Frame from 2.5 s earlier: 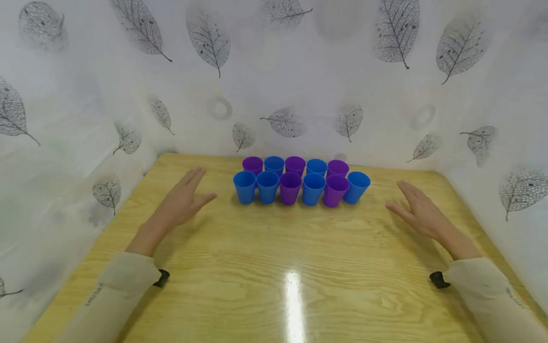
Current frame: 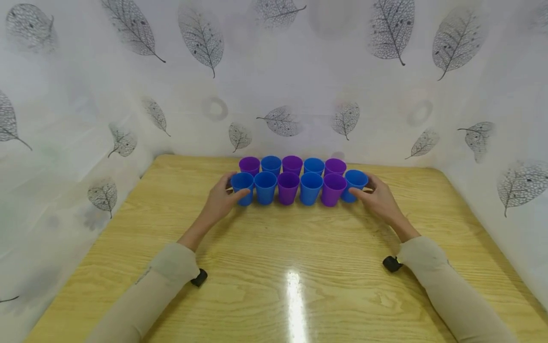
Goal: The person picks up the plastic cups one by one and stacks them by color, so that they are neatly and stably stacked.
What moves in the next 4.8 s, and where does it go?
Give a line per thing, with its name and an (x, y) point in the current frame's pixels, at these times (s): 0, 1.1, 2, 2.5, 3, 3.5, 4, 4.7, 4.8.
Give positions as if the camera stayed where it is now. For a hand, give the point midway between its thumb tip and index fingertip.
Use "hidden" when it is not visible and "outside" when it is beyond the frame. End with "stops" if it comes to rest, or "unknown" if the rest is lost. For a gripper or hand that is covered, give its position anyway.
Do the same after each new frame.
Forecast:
blue plastic cup: (243, 188) (241, 205) (254, 218) (255, 222) (248, 224) (248, 229) stops
blue plastic cup: (355, 185) (366, 196) (361, 209) (320, 206) (271, 195) (249, 201) (247, 218) stops
left hand: (242, 180) (241, 200) (254, 215) (255, 219) (249, 221) stops
right hand: (354, 181) (366, 193) (362, 205) (320, 203) (270, 190) (248, 197) (270, 195) (318, 177) (317, 178)

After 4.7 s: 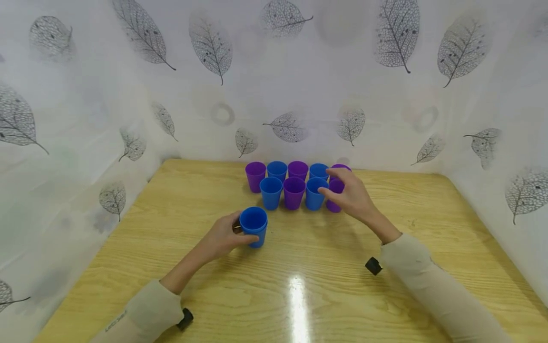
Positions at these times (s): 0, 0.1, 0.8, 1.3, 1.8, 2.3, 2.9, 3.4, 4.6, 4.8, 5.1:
blue plastic cup: (256, 234) (256, 234) (257, 231) (257, 226) (258, 227) (258, 227) (259, 223) (261, 229) stops
blue plastic cup: (315, 193) (315, 193) (315, 193) (316, 192) (323, 195) (324, 203) (310, 194) (288, 188) (262, 210) stops
left hand: (255, 226) (255, 226) (256, 223) (257, 218) (258, 219) (258, 219) (258, 215) (261, 221) stops
right hand: (324, 181) (323, 183) (318, 188) (317, 189) (321, 192) (323, 195) (307, 188) (277, 180) (291, 181) (305, 171) (319, 166)

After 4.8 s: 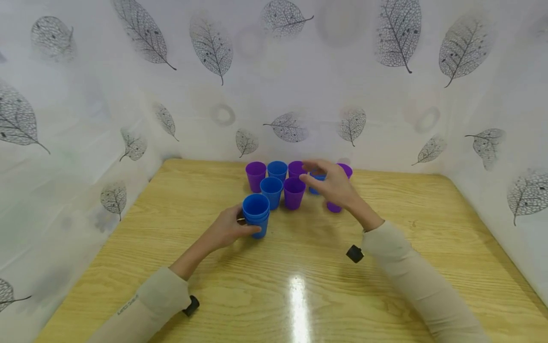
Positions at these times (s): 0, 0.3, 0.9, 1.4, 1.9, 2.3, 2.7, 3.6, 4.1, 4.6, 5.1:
blue plastic cup: (317, 181) (317, 181) (317, 181) (319, 180) (319, 179) (322, 167) (324, 169) (311, 183) (295, 181) (274, 181) (260, 186)
right hand: (303, 170) (318, 165) (320, 165) (319, 169) (318, 170) (323, 159) (324, 160) (308, 175) (291, 172) (271, 171) (257, 176)

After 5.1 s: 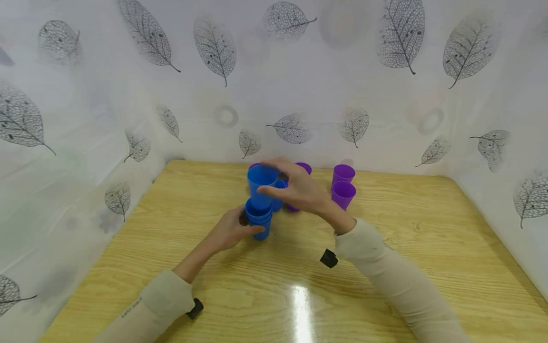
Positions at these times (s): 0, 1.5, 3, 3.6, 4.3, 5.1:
blue plastic cup: (263, 186) hidden (259, 204) stops
blue plastic cup: (278, 201) (278, 201) (278, 192) (279, 184) (296, 173) (280, 182)
right hand: (260, 177) (281, 182) (274, 189) (276, 178) (294, 165) (275, 165)

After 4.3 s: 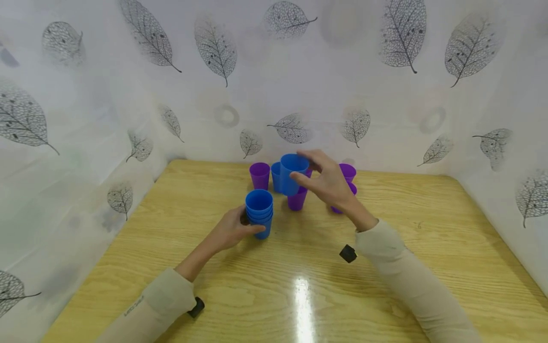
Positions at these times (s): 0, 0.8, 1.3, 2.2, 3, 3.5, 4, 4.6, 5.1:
blue plastic cup: (293, 174) (275, 176) (258, 181) (259, 200) stops
right hand: (295, 164) (276, 165) (258, 171) (269, 179) (289, 166) (289, 163) (280, 166) (277, 170) (278, 165)

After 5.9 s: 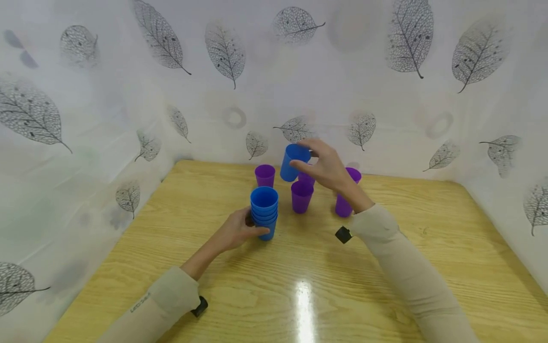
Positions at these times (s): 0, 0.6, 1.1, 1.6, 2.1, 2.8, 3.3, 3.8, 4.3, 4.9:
blue plastic cup: (266, 228) (266, 227) (266, 227) (267, 227) (266, 227) (266, 228) (267, 227) (265, 226) (256, 219) (239, 203)
blue plastic cup: (265, 222) (265, 222) (266, 221) (265, 221) (265, 222) (265, 222) (265, 222) (263, 221) (254, 214) (238, 198)
blue plastic cup: (265, 217) (265, 218) (265, 218) (265, 218) (264, 218) (264, 218) (265, 218) (263, 216) (254, 210) (237, 195)
blue plastic cup: (265, 212) (265, 213) (265, 213) (264, 213) (264, 213) (264, 214) (265, 213) (263, 211) (253, 205) (236, 191)
blue plastic cup: (264, 200) (264, 201) (265, 201) (263, 202) (264, 207) (264, 209) (265, 208) (263, 206) (253, 200) (236, 186)
blue plastic cup: (295, 162) (301, 175) (294, 180) (276, 177) (264, 180) (263, 197) (264, 196) (262, 194) (252, 188) (234, 174)
left hand: (266, 219) (266, 219) (266, 218) (266, 218) (266, 218) (266, 220) (265, 220) (263, 218) (253, 212) (237, 197)
right hand: (294, 154) (298, 165) (291, 170) (271, 167) (261, 170) (263, 179) (280, 185) (308, 204) (340, 213) (364, 202)

